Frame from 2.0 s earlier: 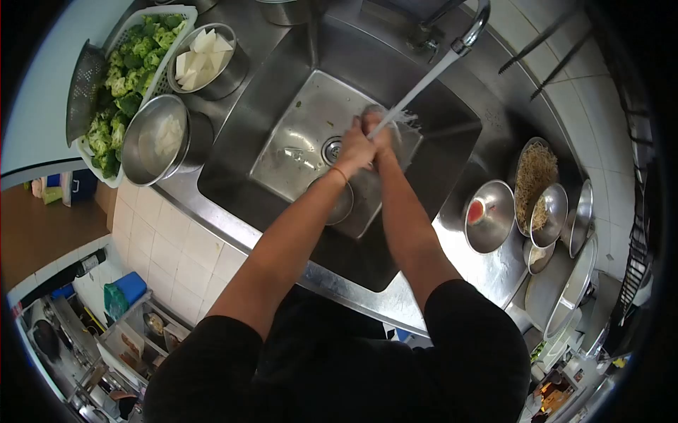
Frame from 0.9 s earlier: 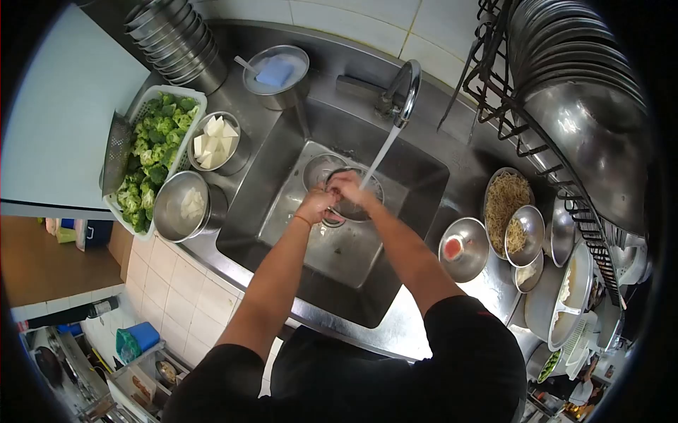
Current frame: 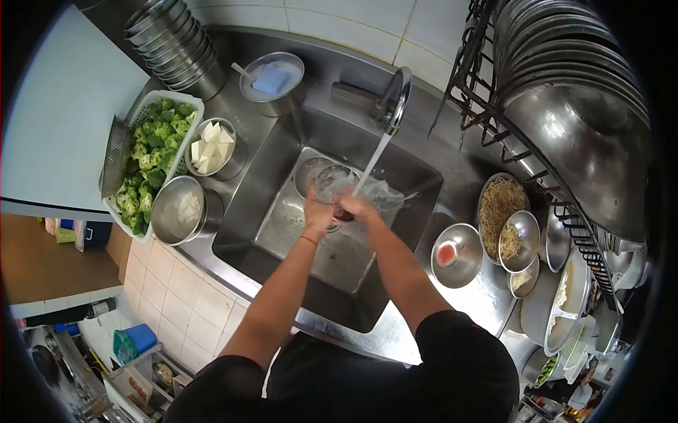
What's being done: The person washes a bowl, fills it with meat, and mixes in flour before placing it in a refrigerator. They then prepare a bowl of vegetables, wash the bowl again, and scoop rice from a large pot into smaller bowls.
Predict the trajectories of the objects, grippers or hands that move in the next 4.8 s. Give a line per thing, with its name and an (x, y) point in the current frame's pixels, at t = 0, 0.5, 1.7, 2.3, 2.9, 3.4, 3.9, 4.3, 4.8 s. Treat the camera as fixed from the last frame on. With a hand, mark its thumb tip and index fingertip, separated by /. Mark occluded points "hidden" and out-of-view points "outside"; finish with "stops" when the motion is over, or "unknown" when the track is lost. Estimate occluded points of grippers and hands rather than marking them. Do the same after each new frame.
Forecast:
clean steel mixing bowl: (338, 190) (350, 215) (178, 402) outside outside outside outside outside outside
left hand: (335, 202)/(320, 174) (333, 201)/(333, 197) outside outside outside outside outside outside outside
right hand: (335, 187)/(335, 187) (395, 118)/(378, 120) (173, 401)/(173, 397) outside outside outside outside outside outside

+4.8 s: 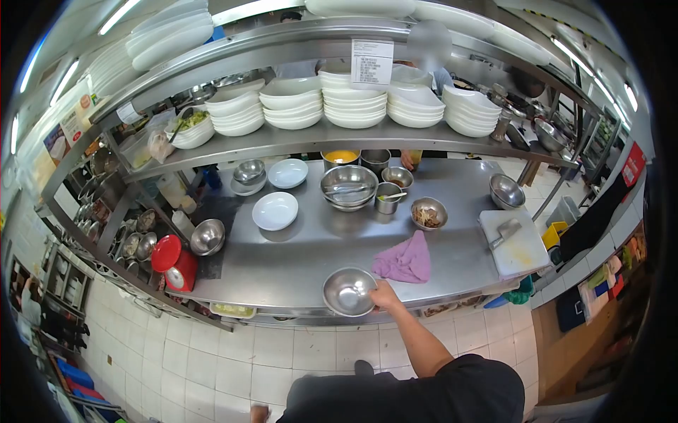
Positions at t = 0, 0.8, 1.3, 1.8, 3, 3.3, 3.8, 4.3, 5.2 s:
clean steel mixing bowl: (351, 292) (172, 386) (170, 373) (179, 341) (172, 350) (173, 348) (176, 347) (186, 326) (155, 284)
steel bowl with marinade residue: hidden hidden hidden hidden hidden hidden hidden (195, 356) (163, 333)
clump of raw meat pieces: hidden hidden hidden hidden hidden hidden hidden (195, 359) (163, 334)
left hand: (274, 401)/(265, 394) (167, 395)/(156, 389) (164, 376)/(163, 375) (167, 345)/(167, 342) (164, 356)/(166, 352) (164, 353)/(166, 348) (167, 351)/(164, 346) (172, 333)/(171, 327) (160, 338)/(158, 335)
right hand: (369, 286)/(366, 286) (171, 337)/(175, 336) (174, 312)/(179, 310) (202, 292)/(207, 295) (201, 273)/(204, 269) (202, 272)/(204, 269) (191, 286)/(192, 282) (196, 356)/(197, 354) (176, 314)/(180, 308)

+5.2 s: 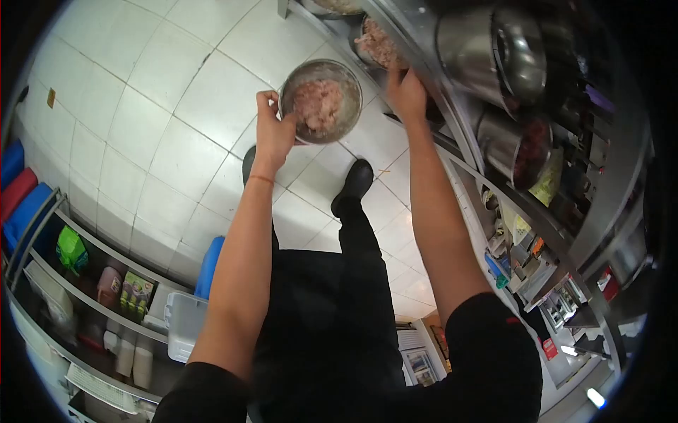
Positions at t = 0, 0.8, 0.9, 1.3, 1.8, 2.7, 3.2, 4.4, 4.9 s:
steel bowl with marinade residue: (320, 102) (347, 83) (347, 83) (350, 86) (350, 83) (549, 325) (518, 327) hidden (611, 303)
clump of raw meat pieces: (318, 105) (347, 88) (346, 87) (348, 91) (346, 88) (552, 323) (505, 329) hidden (611, 305)
left hand: (294, 113)/(284, 95) (334, 91)/(334, 69) (333, 91)/(333, 69) (328, 92)/(333, 72) (330, 89)/(333, 66) (548, 329)/(559, 312) (523, 328)/(532, 312) unknown
right hand: (383, 65)/(397, 57) (373, 71)/(377, 65) (341, 91)/(343, 82) (366, 40)/(379, 36) (360, 84)/(359, 76) (543, 330)/(554, 322) (508, 334)/(502, 322) unknown

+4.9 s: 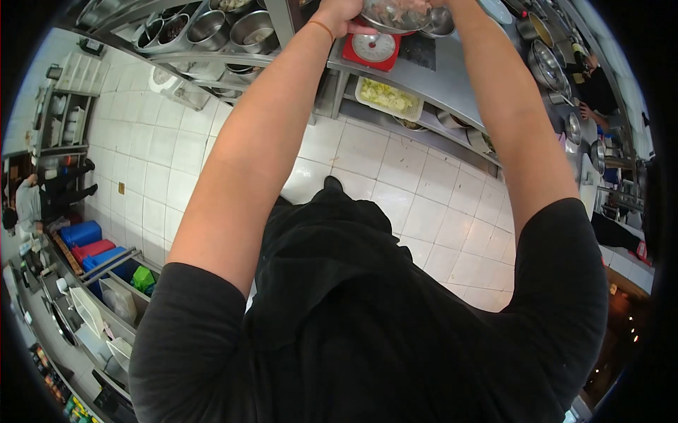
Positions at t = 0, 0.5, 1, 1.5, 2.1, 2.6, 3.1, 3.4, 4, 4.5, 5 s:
steel bowl with marinade residue: (396, 12) (387, 7) (391, 7) (388, 6) (390, 7) (356, 46) (240, 130) (230, 127) (224, 125) (194, 98) (194, 110)
clump of raw meat pieces: (398, 12) (391, 20) (392, 20) (393, 21) (395, 19) (362, 55) (254, 135) (241, 131) (237, 137) (219, 69) (226, 53)
left hand: outside (367, 2)/outside (367, 3)/(367, 1) (366, 4)/(368, 0) (368, 3)/(368, 3) (325, 54)/(325, 36) (228, 136)/(227, 125) (219, 134)/(220, 125) (211, 130)/(217, 122) (181, 103)/(191, 94) (186, 117)/(193, 104)
right hand: outside (371, 7)/(375, 2) (372, 11)/(379, 7) (377, 17)/(375, 8) (387, 11)/(386, 1) (369, 45)/(354, 31) (238, 130)/(237, 124) (238, 112)/(237, 110) (219, 134)/(221, 130) (203, 66)/(203, 69) (215, 34)/(222, 33)

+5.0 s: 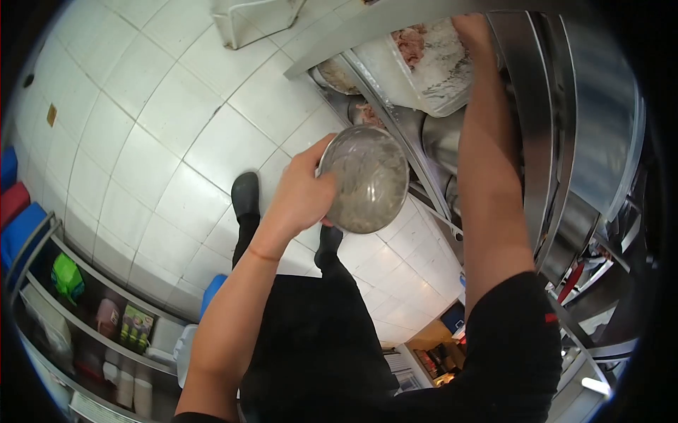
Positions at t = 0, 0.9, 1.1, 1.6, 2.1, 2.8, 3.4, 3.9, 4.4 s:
steel bowl with marinade residue: (362, 179) (363, 170) (355, 173) (338, 162) (330, 167) (326, 178) (333, 172) (327, 180) (321, 177)
clump of raw meat pieces: (411, 44) (393, 65) (399, 66) (408, 65) (418, 65) (406, 67) (401, 61) (419, 58) (414, 60)
left hand: (330, 176)/(347, 137) (325, 175)/(328, 126) (314, 180)/(322, 132) (293, 172)/(298, 121) (290, 180)/(296, 132) (289, 191)/(289, 143) (292, 188)/(296, 136) (292, 194)/(291, 148) (279, 191)/(281, 141)
right hand: (439, 9)/(438, 13) (395, 43)/(383, 34) (393, 37)/(392, 22) (392, 46)/(397, 27) (385, 41)/(375, 18) (391, 49)/(391, 28) (402, 44)/(397, 17) (439, 41)/(436, 27) (388, 44)/(394, 21)

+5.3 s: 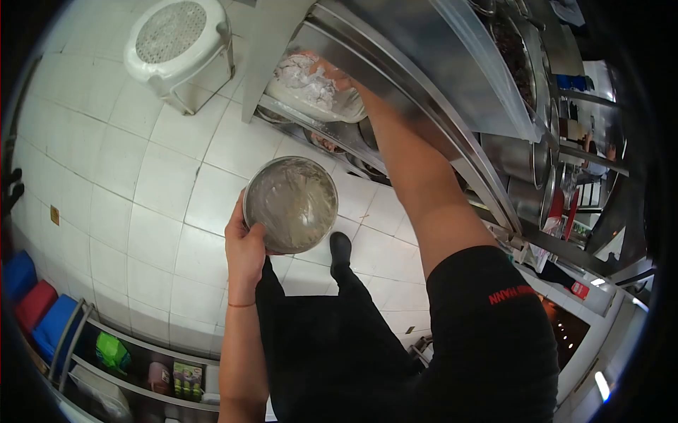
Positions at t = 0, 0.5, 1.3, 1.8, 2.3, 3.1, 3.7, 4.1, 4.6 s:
steel bowl with marinade residue: (290, 205) (287, 205) (299, 184) (303, 162) (293, 172) (283, 165) (280, 169) (285, 168) (460, 280)
clump of raw meat pieces: (307, 78) (302, 83) (308, 88) (339, 128) (285, 172) (276, 167) (272, 169) (275, 169) (443, 274)
left hand: (259, 224)/(251, 184) (258, 226)/(251, 185) (273, 206)/(264, 169) (285, 189)/(273, 151) (268, 191)/(269, 155) (261, 190)/(252, 150) (262, 195)/(253, 158) (264, 195)/(254, 155) (452, 282)/(459, 255)
right hand: (305, 69)/(297, 44) (300, 77)/(283, 53) (327, 72)/(322, 52) (357, 118)/(358, 83) (333, 101)/(334, 93) (348, 43)/(355, 22) (329, 94)/(315, 80) (347, 98)/(352, 89) (446, 290)/(451, 264)

